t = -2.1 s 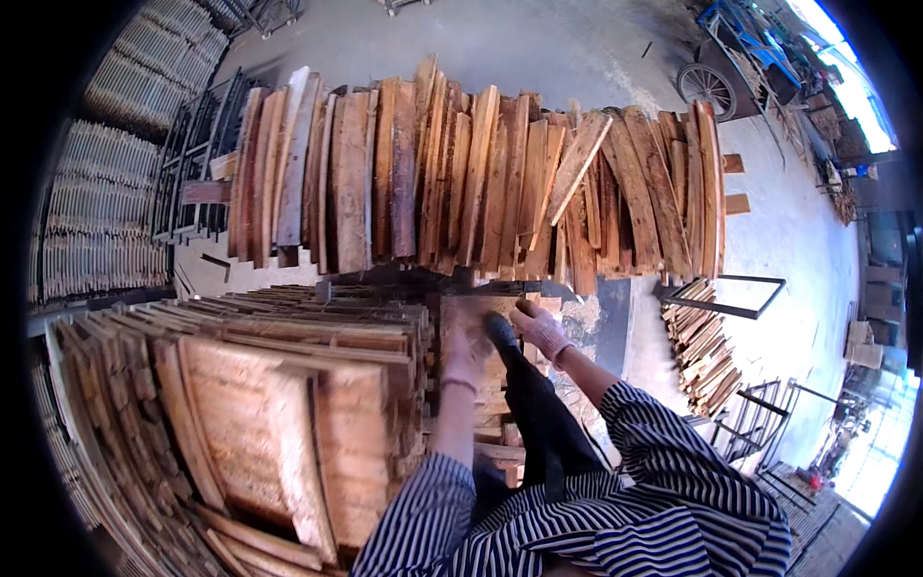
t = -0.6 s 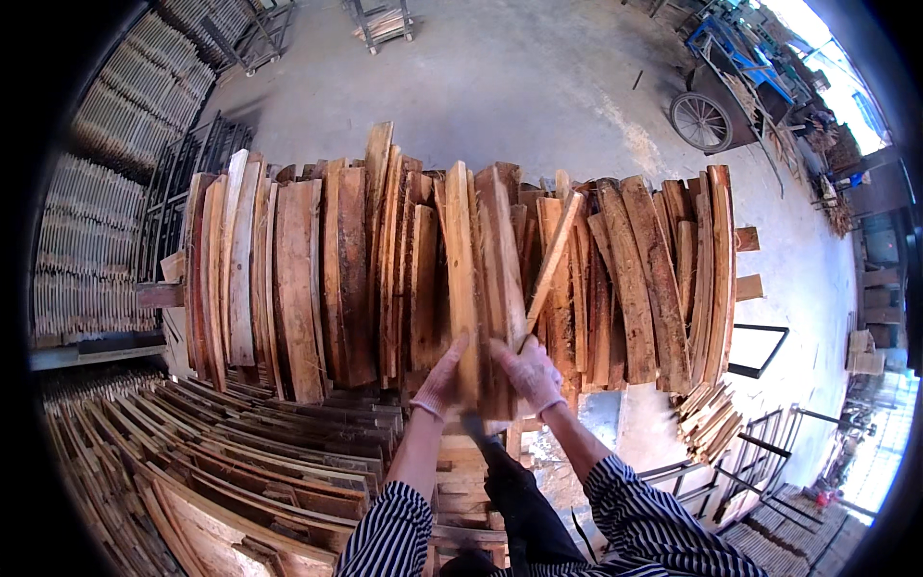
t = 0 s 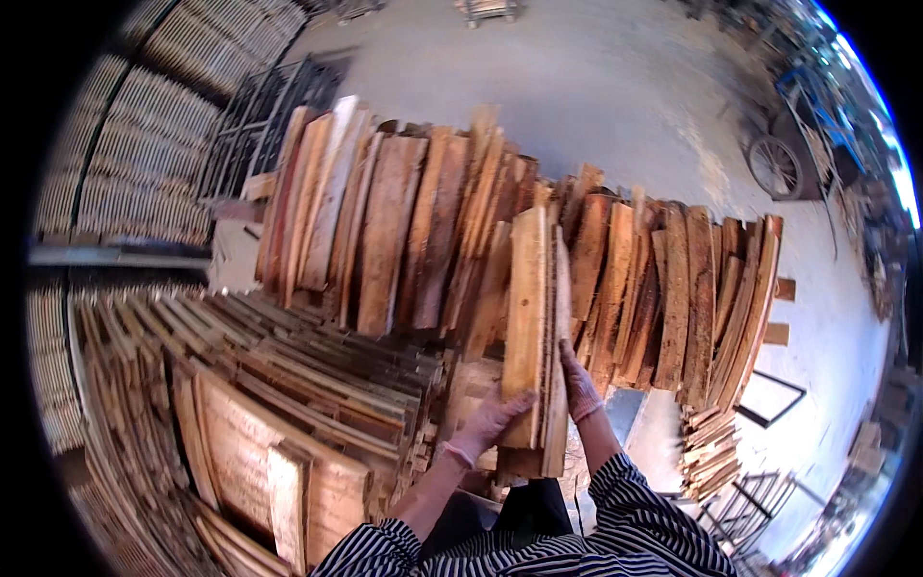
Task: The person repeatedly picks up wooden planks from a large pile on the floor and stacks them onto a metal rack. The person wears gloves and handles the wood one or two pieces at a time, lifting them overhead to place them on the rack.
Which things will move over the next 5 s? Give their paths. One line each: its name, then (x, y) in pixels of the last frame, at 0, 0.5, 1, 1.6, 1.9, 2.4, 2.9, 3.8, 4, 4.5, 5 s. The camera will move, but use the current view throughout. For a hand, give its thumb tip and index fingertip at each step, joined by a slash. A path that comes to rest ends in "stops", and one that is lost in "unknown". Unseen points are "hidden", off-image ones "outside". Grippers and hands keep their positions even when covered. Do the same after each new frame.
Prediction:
bundle of wooden planks: (537, 339) (317, 438) hidden hidden outside (221, 535) outside outside outside outside outside
pinkish wooden plank: hidden hidden hidden hidden hidden hidden (242, 518) (248, 512) (248, 512) (236, 477) (254, 483)
light brown wooden plank: hidden hidden hidden hidden hidden hidden hidden (251, 563) (256, 519) (261, 524) (252, 532)
left hand: (534, 399)/(530, 385) (382, 478)/(336, 395) outside/(124, 536) (179, 573)/(163, 554) (243, 537)/(237, 515) (248, 477)/(257, 460) outside/(248, 568) outside/(249, 565) outside/(253, 562) (252, 572)/(257, 554) outside/(256, 563)
right hand: (567, 343)/(545, 346) (469, 441)/(464, 384) (181, 575)/(129, 518) outside/(131, 519) (211, 524)/(203, 491) (260, 494)/(216, 428) (254, 531)/(205, 491) outside/(240, 554) (256, 537)/(231, 504) (246, 481)/(221, 445) (250, 532)/(241, 518)

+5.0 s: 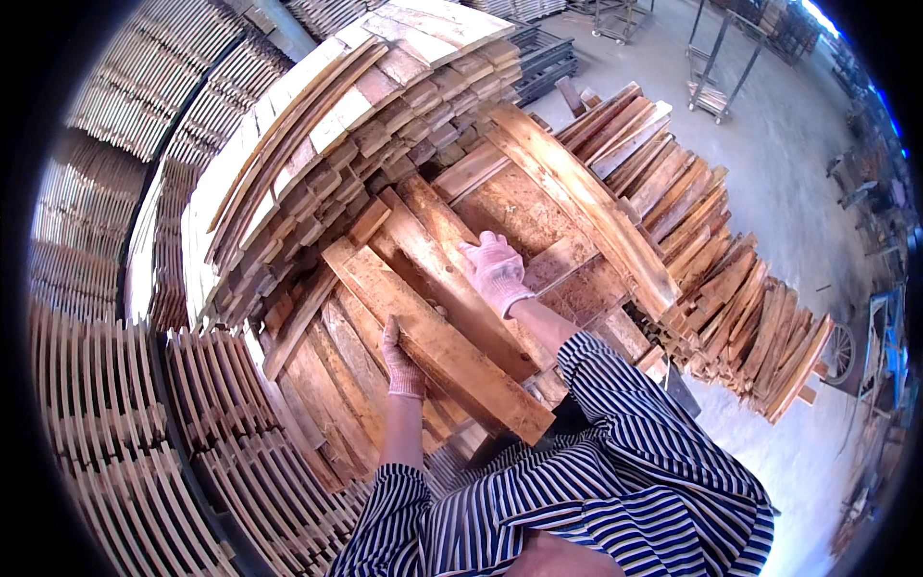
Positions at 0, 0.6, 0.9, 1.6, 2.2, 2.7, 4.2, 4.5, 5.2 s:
bundle of wooden planks: (436, 342) (433, 341) (434, 345) (440, 335) (449, 297) (441, 314) (497, 265) (422, 334) (304, 320)
pinkish wooden plank: (570, 216) (572, 206) (567, 215) (495, 230) (500, 228) (509, 258) (490, 249) stops
orange bark-edged plank: (591, 202) (591, 202) (591, 202) (591, 202) (591, 202) (591, 202) (560, 180) (511, 220) (516, 227)
left hand: (384, 323)/(406, 312) (389, 319)/(407, 308) (386, 329)/(398, 320) (397, 305)/(414, 295) (426, 268)/(448, 265) (423, 272)/(455, 268) (506, 246)/(493, 246) (380, 328)/(381, 325) (303, 344)/(276, 321)
right hand: (461, 269)/(463, 251) (589, 205)/(598, 179) (552, 230)/(561, 202) (507, 265)/(509, 219) (511, 266)/(512, 225) (501, 239)/(489, 214) (578, 211)/(576, 172) (511, 238)/(505, 204) (355, 284)/(323, 274)

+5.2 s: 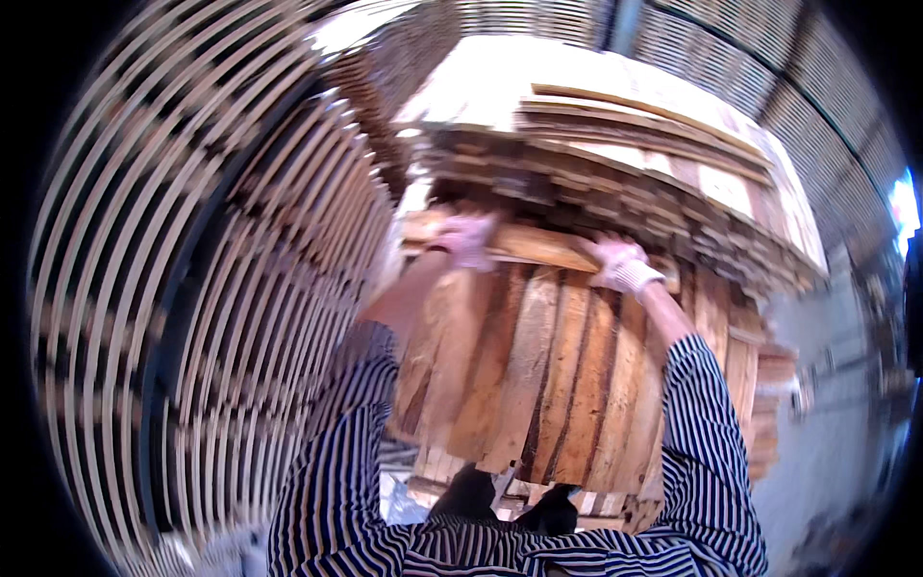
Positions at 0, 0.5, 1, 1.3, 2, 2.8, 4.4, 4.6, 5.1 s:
bundle of wooden planks: (526, 244) (561, 236) (688, 295) hidden hidden hidden (798, 370) stops
bundle of mixed dark and pale planks: hidden hidden (731, 482) (731, 482) (716, 480) (739, 487) (810, 266) (734, 410) (696, 417)
short pale yellow plank: hidden hidden (720, 491) (720, 491) (707, 493) (743, 499) (808, 340) (774, 423) (737, 426)
dark reddish-brown plank: hidden hidden hidden hidden hidden hidden (841, 248) (750, 411) (725, 411)
left hand: (498, 256)/(500, 210) (470, 244)/(488, 203) (644, 337)/(663, 283) (782, 442)/(789, 425) (694, 466)/(685, 464) (737, 503)/(726, 493) (777, 345)/(772, 330) (746, 395)/(733, 378) (718, 394)/(715, 395)
right hand: (603, 281)/(586, 237) (566, 231)/(586, 232) (735, 457)/(762, 447) (692, 507)/(691, 515) (682, 492)/(680, 505) (730, 503)/(719, 505) (748, 420)/(797, 395) (749, 475)/(772, 434) (713, 445)/(738, 412)

